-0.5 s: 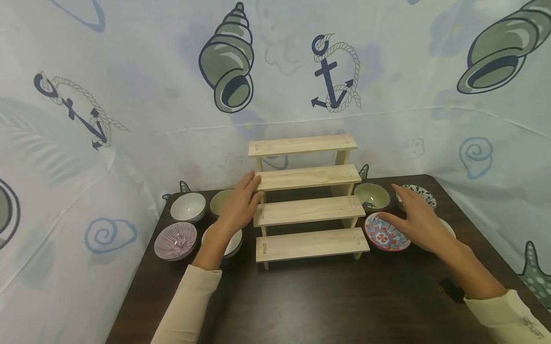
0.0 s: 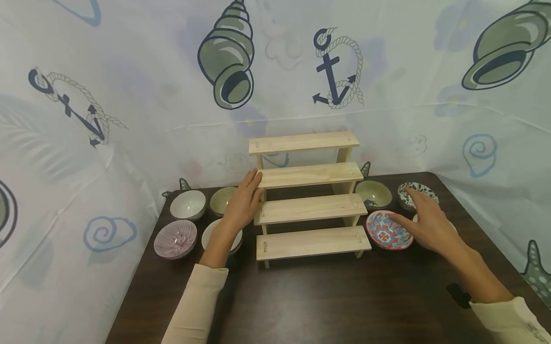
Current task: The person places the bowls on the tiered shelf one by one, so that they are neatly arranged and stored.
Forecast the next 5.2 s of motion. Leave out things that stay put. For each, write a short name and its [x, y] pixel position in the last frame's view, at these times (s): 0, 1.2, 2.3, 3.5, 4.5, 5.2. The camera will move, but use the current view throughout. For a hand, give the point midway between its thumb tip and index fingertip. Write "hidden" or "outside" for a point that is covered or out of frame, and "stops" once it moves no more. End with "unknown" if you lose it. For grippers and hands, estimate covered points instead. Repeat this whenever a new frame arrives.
white bowl with dark rim: hidden [432, 227] [432, 227] [434, 214] [421, 212] [405, 210]
right hand: [388, 201] [419, 218] [424, 224] [426, 207] [408, 205] [392, 203]

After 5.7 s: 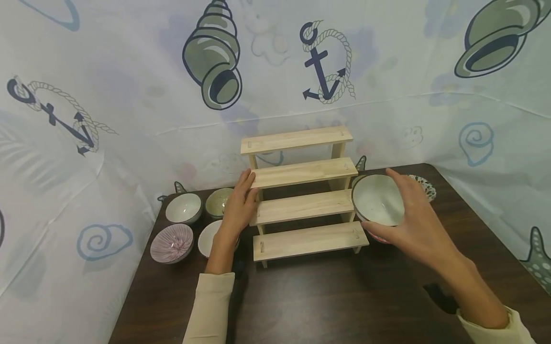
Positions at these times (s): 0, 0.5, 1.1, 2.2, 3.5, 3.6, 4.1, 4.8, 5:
white bowl with dark rim: [379, 201] [362, 193] [346, 188] [316, 175] [287, 166] [286, 164] [277, 159] [267, 154] [266, 150]
right hand: [365, 195] [350, 189] [335, 184] [305, 171] [276, 163] [274, 162] [267, 157] [257, 151] [256, 147]

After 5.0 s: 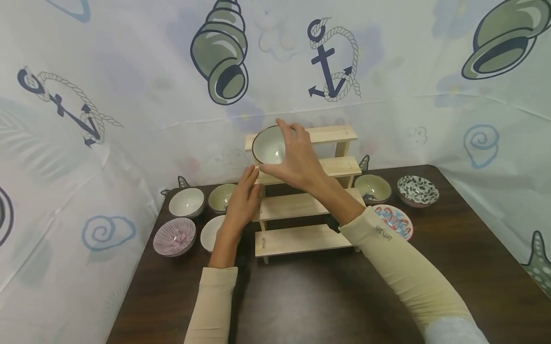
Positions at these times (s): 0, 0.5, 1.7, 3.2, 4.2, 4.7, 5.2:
white bowl with dark rim: [271, 146] [269, 136] [273, 119] [276, 123] stops
right hand: [261, 143] [259, 132] [263, 111] [268, 114] [294, 125] [302, 132] [312, 138]

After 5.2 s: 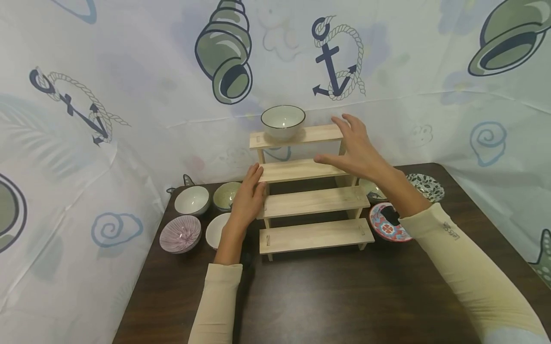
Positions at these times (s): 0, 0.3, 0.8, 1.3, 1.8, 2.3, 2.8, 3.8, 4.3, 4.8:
right hand: [316, 137] [322, 140] [331, 151] [338, 159] [346, 164] [354, 168] [359, 168] [378, 174] [388, 177] [394, 177]

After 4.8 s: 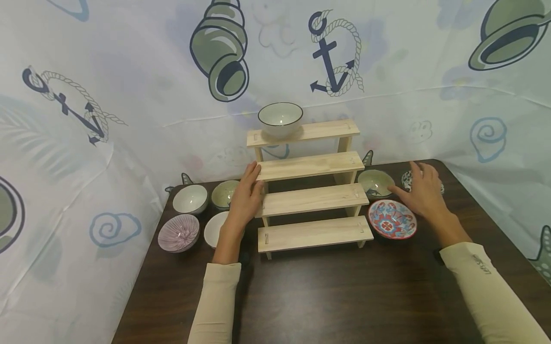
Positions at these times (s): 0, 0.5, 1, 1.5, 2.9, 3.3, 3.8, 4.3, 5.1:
black-and-white floral bowl: [423, 184] [423, 184] [423, 184] [423, 181] [424, 181] [429, 177] [427, 173] [424, 170] [420, 167]
right hand: [394, 174] [398, 174] [402, 173] [406, 174] [415, 178] [419, 175] [419, 172] [417, 170] [412, 163]

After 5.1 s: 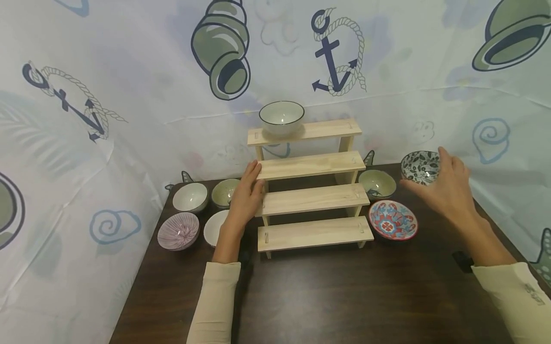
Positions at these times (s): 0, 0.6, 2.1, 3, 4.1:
black-and-white floral bowl: [423, 168] [424, 164] [408, 161] [391, 153] [373, 129]
right hand: [414, 164] [415, 159] [401, 151] [382, 145] [364, 122]

